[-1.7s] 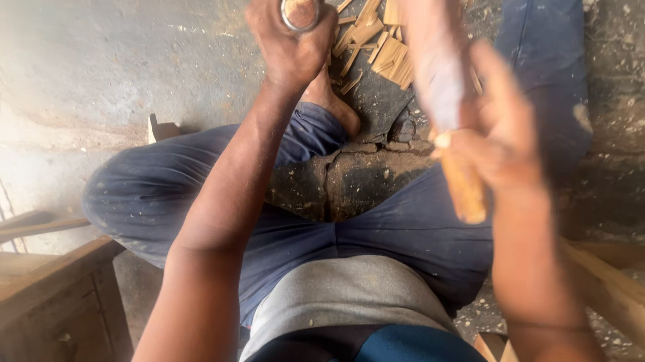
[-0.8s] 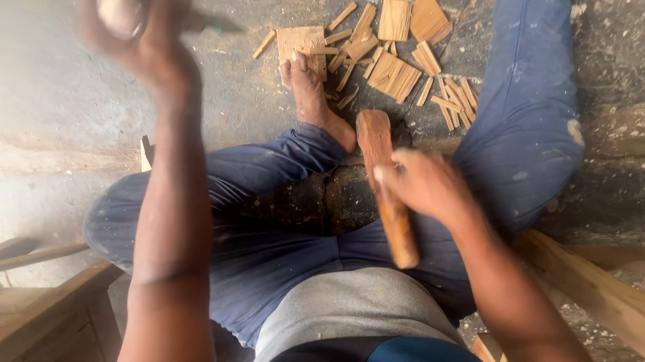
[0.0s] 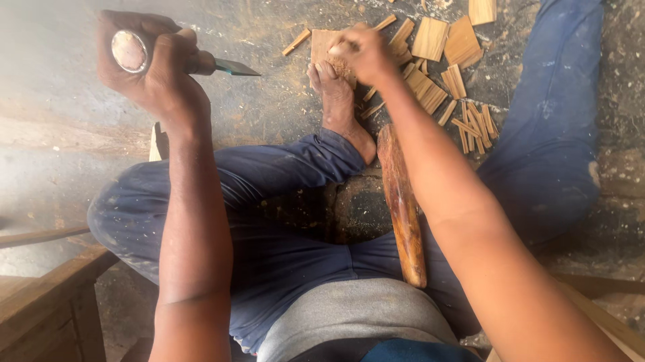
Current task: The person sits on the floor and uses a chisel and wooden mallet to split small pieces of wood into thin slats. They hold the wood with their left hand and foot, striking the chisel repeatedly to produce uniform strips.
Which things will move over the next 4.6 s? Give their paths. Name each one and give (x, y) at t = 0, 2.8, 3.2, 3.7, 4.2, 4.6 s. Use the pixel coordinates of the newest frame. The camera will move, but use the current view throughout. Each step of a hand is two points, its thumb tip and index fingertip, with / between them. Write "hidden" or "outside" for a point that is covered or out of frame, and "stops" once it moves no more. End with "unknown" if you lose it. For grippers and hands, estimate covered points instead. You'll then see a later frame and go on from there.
chisel with metal-ringed handle: (186, 60) hidden (363, 13) (380, 21) hidden hidden
right hand: (335, 51)/(334, 46) (392, 151)/(393, 116) unknown

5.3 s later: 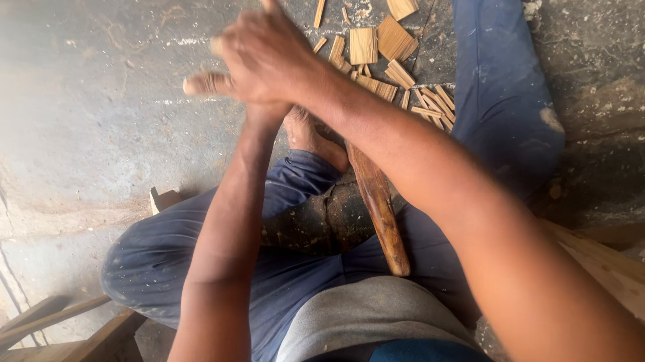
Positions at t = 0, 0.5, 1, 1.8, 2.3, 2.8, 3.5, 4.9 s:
chisel with metal-ringed handle: hidden (165, 122) (151, 164) (140, 172) (146, 172) (148, 175) (145, 178) (152, 183)
thin wooden slat: hidden (293, 85) (339, 108) (420, 95) hidden hidden hidden hidden
small rectangular wood piece: (400, 73) (400, 73) (400, 73) (400, 73) (400, 73) (400, 73) (393, 73) (367, 82)
left hand: (299, 59)/(280, 35) (149, 100)/(141, 114) (125, 150)/(123, 163) (109, 147)/(101, 150) (121, 146)/(118, 157) (121, 147)/(120, 160) (119, 151)/(121, 164) (132, 153)/(134, 167)
right hand: (184, 94)/(219, 66) (297, 81)/(285, 75) (333, 106)/(334, 109) (428, 109)/(435, 101) (405, 110)/(408, 103) (400, 108)/(400, 97) (396, 77)/(397, 72) (377, 72)/(372, 67)

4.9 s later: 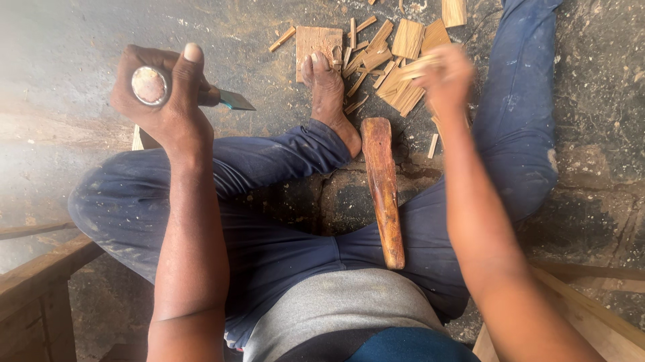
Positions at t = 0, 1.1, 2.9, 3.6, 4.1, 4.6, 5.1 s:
chisel with metal-ringed handle: (200, 95) (202, 93) hidden hidden outside (172, 5) (181, 23)
small rectangular wood piece: (418, 68) (381, 44) hidden hidden hidden hidden hidden
right hand: (427, 62)/(426, 56) (389, 45)/(389, 34) (430, 80)/(436, 54) (362, 2)/outside outside outside (446, 95)/(446, 84)

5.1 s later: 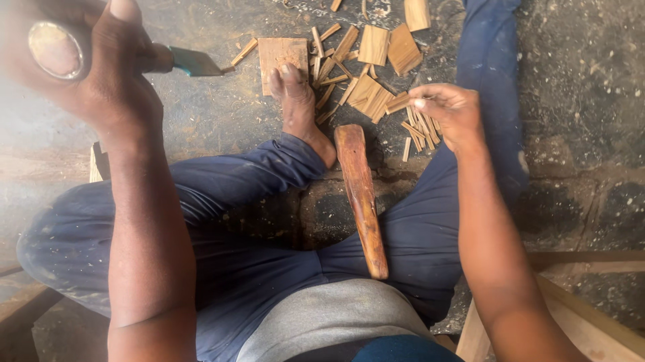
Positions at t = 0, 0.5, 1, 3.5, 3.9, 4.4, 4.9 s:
chisel with metal-ringed handle: (143, 56) (128, 56) (137, 62) (309, 24) (296, 27) (226, 26) (102, 74)
left hand: (117, 7)/(97, 8) (90, 13)/(119, 40) (108, 14)/(91, 8) (345, 4)/outside (324, 24)/(308, 9) outside (46, 47)/(42, 55)
right hand: (418, 102)/(417, 91) (435, 105)/(434, 91) (295, 62)/(284, 54) (369, 41)/(374, 30) (315, 32)/(317, 23) (348, 40)/(345, 35) (388, 70)/(388, 72)

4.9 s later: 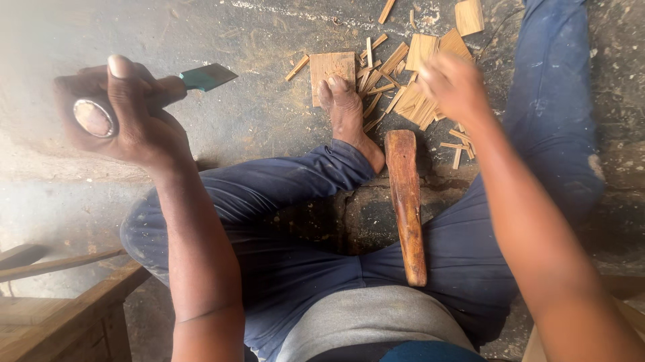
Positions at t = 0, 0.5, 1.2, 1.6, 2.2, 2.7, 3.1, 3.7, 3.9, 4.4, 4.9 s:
chisel with metal-ringed handle: (159, 94) (165, 115) (177, 120) (174, 116) (181, 119) (191, 120) (206, 122) (207, 129) (204, 129) (204, 129) (217, 130)
short wooden strip: hidden hidden hidden (357, 83) (365, 89) (344, 85) (334, 88) (332, 80) (338, 78) hidden hidden
left hand: (120, 75)/(117, 82) (156, 78)/(161, 94) (177, 78)/(182, 98) (178, 75)/(183, 94) (188, 77)/(190, 95) (205, 82)/(204, 100) (225, 87)/(220, 104) (224, 91)/(220, 109) (220, 92)/(218, 109) (234, 103)/(230, 120) (234, 95)/(230, 113)
right hand: (426, 73)/(426, 76) (462, 122)/(467, 100) (377, 90)/(366, 67) (355, 89)/(351, 83) (363, 88)/(371, 88) (343, 88)/(339, 82) (332, 88)/(331, 84) (333, 82)/(329, 81) (338, 80)/(337, 75) unknown

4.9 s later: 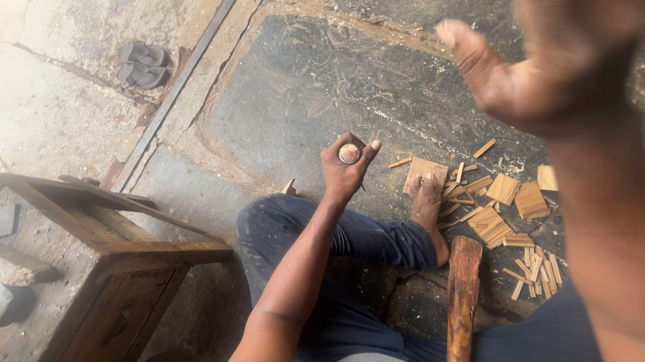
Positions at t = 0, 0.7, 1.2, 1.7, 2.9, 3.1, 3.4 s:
chisel with metal-ringed handle: (352, 160) (352, 154) (358, 156) (360, 160) (370, 160) (365, 157) (361, 159)
left hand: (377, 142)/(366, 153) (379, 140)/(366, 150) (383, 144)/(370, 154) (387, 146)/(373, 157) (395, 153)/(381, 160) (388, 150)/(375, 160) (385, 145)/(370, 157)
right hand: (450, 35)/(464, 4) (446, 171)/(441, 159) (404, 313)/(391, 289) (467, 299)/(395, 259) outside (476, 196)/(401, 213) (483, 181)/(487, 162)

